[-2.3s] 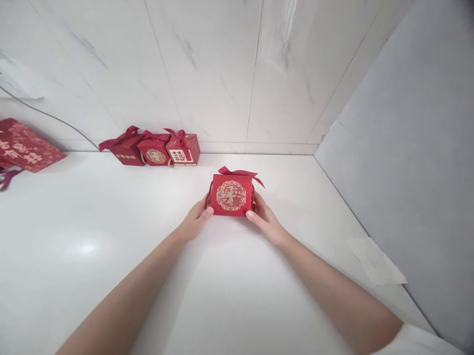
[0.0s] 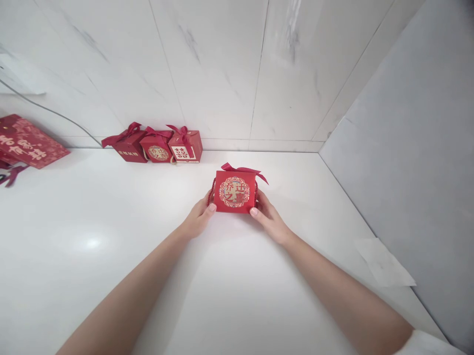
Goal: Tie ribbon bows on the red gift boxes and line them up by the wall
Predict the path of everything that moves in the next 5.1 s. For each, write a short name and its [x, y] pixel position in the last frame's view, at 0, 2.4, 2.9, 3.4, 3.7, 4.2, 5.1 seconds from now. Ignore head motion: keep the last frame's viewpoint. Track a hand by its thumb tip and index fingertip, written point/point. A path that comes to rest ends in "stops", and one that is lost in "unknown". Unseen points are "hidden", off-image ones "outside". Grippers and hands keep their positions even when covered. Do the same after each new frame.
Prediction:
red gift box with gold round emblem and cord handles: [236, 191] [230, 198] stops
pink and white snack packet: hidden hidden hidden hidden [77, 199] [95, 188] [75, 202]

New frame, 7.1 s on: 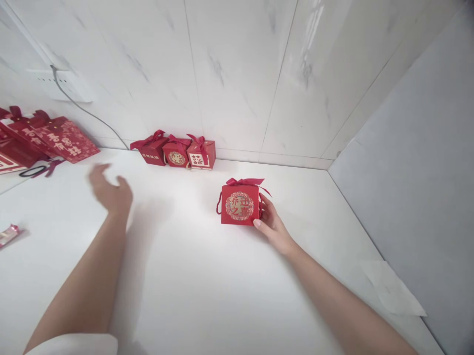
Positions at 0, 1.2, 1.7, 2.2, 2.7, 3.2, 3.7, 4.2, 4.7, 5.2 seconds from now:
red gift box with gold round emblem and cord handles: [240, 204] [248, 194] [239, 192] [240, 191] [249, 194] [254, 194] [273, 199] [268, 199] stops
right hand: [255, 219]/[259, 193] [254, 216]/[280, 188] [255, 213]/[256, 196] [256, 210]/[256, 199] [250, 215]/[257, 191] [271, 198]/[258, 192] [281, 194]/[262, 196] [273, 196]/[259, 195] stops

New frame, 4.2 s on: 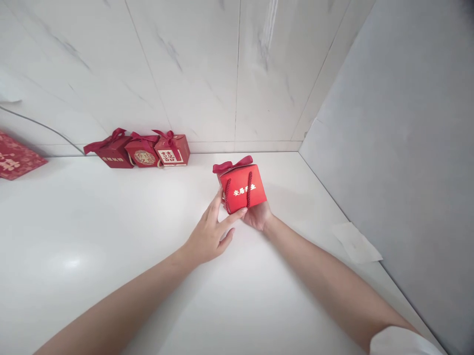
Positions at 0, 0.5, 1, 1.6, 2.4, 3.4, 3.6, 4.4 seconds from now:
red gift box with gold round emblem and cord handles: [243, 186] [243, 187] [242, 187] [238, 183] [221, 184] [215, 191] [217, 186] [213, 186]
left hand: [230, 228]/[245, 211] [230, 229]/[246, 211] [230, 229]/[246, 210] [230, 227]/[241, 209] [210, 203]/[210, 191] [202, 195]/[203, 219] [203, 197]/[203, 203] [199, 190]/[204, 186]
right hand: [247, 183]/[234, 184] [247, 183]/[235, 183] [246, 182]/[233, 184] [251, 181]/[238, 182] [237, 192]/[237, 177] [233, 197]/[227, 189] [239, 197]/[234, 181] [226, 219]/[222, 216]

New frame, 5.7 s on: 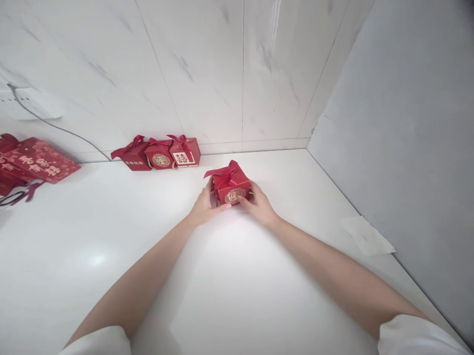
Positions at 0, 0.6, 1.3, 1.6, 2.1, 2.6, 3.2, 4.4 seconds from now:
red gift box with gold round emblem and cord handles: [232, 185] [230, 189] [236, 195] [239, 196] [239, 192] [241, 193] [238, 197] [235, 199]
right hand: [239, 196]/[242, 178] [246, 191]/[248, 176] [257, 164]/[254, 172] [259, 171]/[250, 175] [250, 185]/[245, 180] [247, 180]/[243, 174] [252, 189]/[247, 181] [251, 220]/[246, 221]

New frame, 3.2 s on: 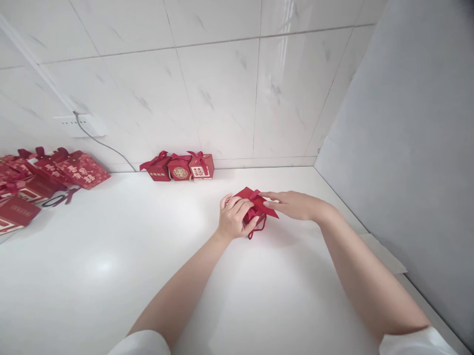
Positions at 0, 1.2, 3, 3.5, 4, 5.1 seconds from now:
red gift box with gold round emblem and cord handles: [251, 207] [249, 209] [223, 163] stops
dark red gift box with gold lettering and ribbon bow: [159, 169] [159, 169] hidden hidden [244, 221] [261, 233]
left hand: [257, 217]/[256, 207] [205, 191]/[214, 191] unknown
right hand: [265, 200]/[260, 193] [264, 228]/[259, 230] [230, 225]/[224, 224] [234, 215]/[230, 207] [267, 209]/[261, 200] [285, 250]/[281, 218]

